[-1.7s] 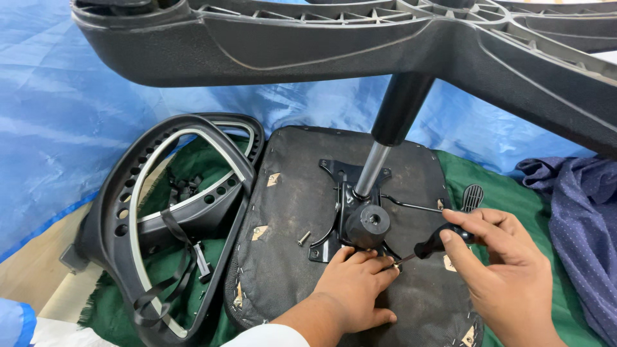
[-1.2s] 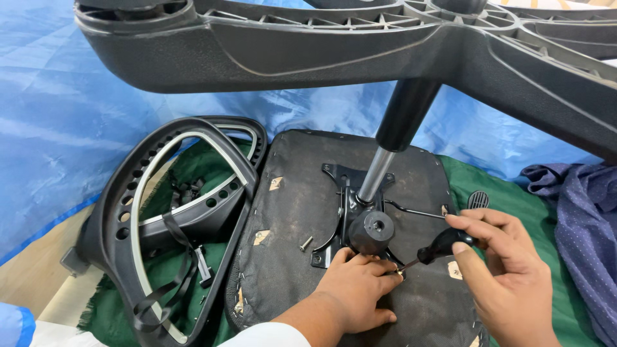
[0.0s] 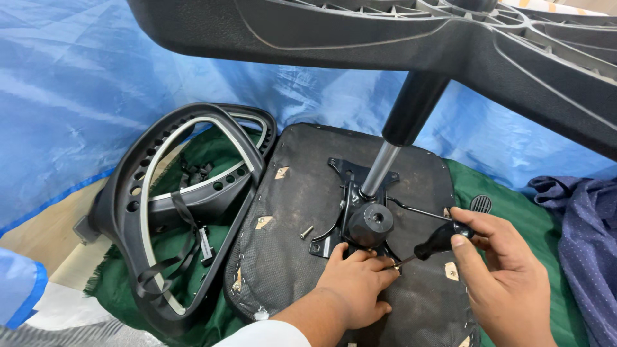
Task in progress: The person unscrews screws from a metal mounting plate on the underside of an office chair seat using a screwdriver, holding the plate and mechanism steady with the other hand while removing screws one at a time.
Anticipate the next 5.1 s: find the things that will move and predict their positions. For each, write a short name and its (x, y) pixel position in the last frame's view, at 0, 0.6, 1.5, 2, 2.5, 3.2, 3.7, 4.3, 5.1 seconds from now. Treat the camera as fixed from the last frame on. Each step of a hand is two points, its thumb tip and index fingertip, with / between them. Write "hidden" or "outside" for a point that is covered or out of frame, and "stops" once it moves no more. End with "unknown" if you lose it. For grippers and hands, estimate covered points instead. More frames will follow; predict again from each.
right hand: (456, 244)/(456, 218) (454, 239)/(460, 219) (455, 243)/(453, 224) (452, 243)/(458, 226) (467, 240)/(458, 220) (467, 240)/(461, 214) (461, 245)/(460, 225) (459, 240)/(465, 220) (465, 243)/(471, 217)

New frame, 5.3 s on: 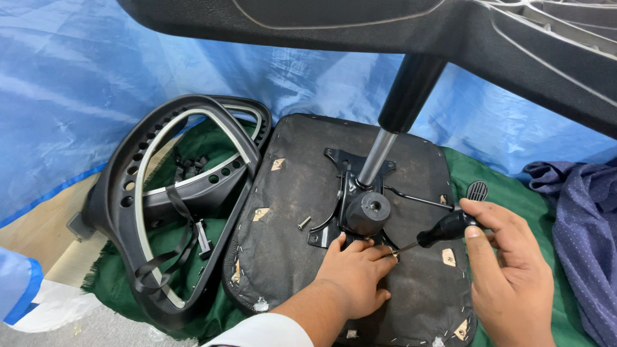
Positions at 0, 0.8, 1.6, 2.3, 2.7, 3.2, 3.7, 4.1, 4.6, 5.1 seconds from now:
right hand: (470, 231)/(467, 207) (460, 234)/(461, 206) (455, 234)/(465, 209) (459, 236)/(466, 209) (465, 233)/(465, 206) (458, 236)/(463, 215) (460, 238)/(467, 211) (470, 236)/(473, 206) (459, 237)/(463, 214) (461, 237)/(469, 210)

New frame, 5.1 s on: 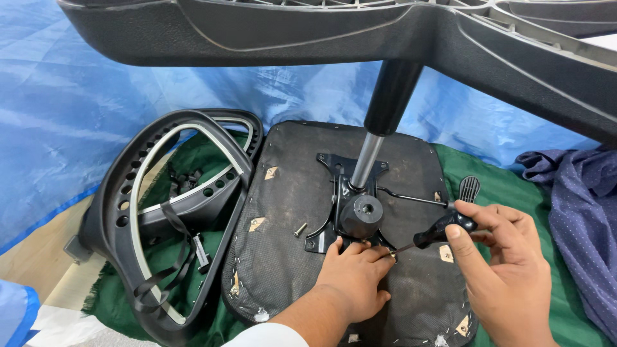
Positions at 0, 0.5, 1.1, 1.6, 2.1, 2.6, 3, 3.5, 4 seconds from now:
right hand: (452, 232)/(459, 205) (473, 233)/(466, 203) (467, 230)/(464, 201) (460, 232)/(463, 210) (457, 232)/(463, 207) (474, 231)/(467, 204) (456, 230)/(461, 205) (451, 234)/(457, 209) (468, 233)/(467, 203)

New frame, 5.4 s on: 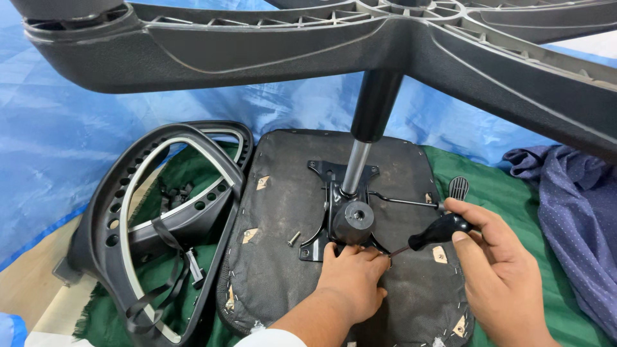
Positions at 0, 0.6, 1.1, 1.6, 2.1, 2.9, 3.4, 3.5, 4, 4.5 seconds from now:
black-handled screwdriver: (429, 235) (498, 255) (552, 271) (554, 300) (555, 310) (433, 241) (426, 236) stops
left hand: (381, 295)/(385, 266) (376, 280)/(391, 259) (377, 281)/(386, 265) (376, 281)/(386, 263) (377, 280)/(385, 262) (385, 270)/(392, 256) (389, 260)/(384, 259) stops
right hand: (456, 237)/(451, 207) (534, 245)/(535, 236) (577, 244)/(585, 233) (579, 263)/(594, 252) (573, 279)/(598, 269) (438, 239)/(459, 211) (427, 239)/(447, 213) (425, 240)/(443, 216) (427, 240)/(436, 211) (426, 240)/(431, 213)

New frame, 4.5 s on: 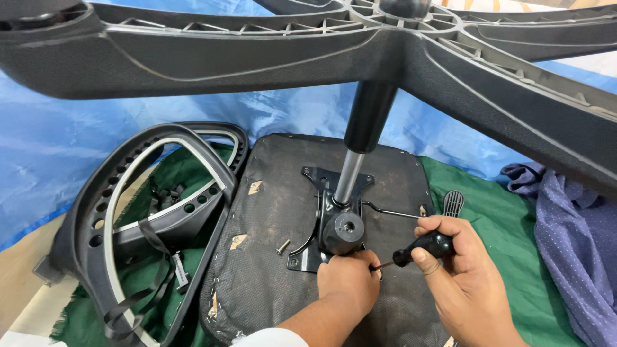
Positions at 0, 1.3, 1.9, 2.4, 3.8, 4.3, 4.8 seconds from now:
left hand: (380, 272)/(375, 275) (374, 271)/(374, 266) (378, 273)/(372, 268) (374, 309)/(369, 265) stops
right hand: (416, 253)/(423, 226) (420, 256)/(426, 223) (415, 256)/(422, 225) (426, 247)/(431, 215) (431, 253)/(432, 224) (436, 252)/(435, 221) (427, 256)/(438, 222)

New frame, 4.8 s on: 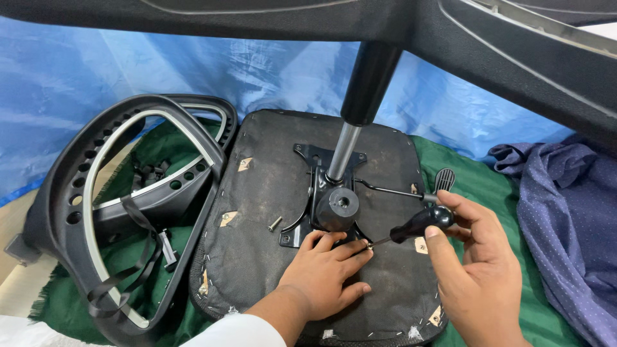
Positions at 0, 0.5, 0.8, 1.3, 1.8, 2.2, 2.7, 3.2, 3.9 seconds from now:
left hand: (368, 289)/(369, 252) (367, 288)/(368, 251) (367, 288)/(369, 251) (368, 288)/(369, 251) (366, 287)/(360, 244) (368, 250)/(377, 239) (366, 254)/(373, 243) (359, 275)/(368, 246) (375, 218)/(370, 199)
right hand: (429, 230)/(441, 197) (426, 231)/(439, 203) (439, 232)/(441, 198) (438, 227)/(440, 193) (433, 232)/(450, 194) (420, 233)/(436, 204) (423, 231)/(433, 206) (431, 231)/(436, 201) (442, 226)/(445, 198)

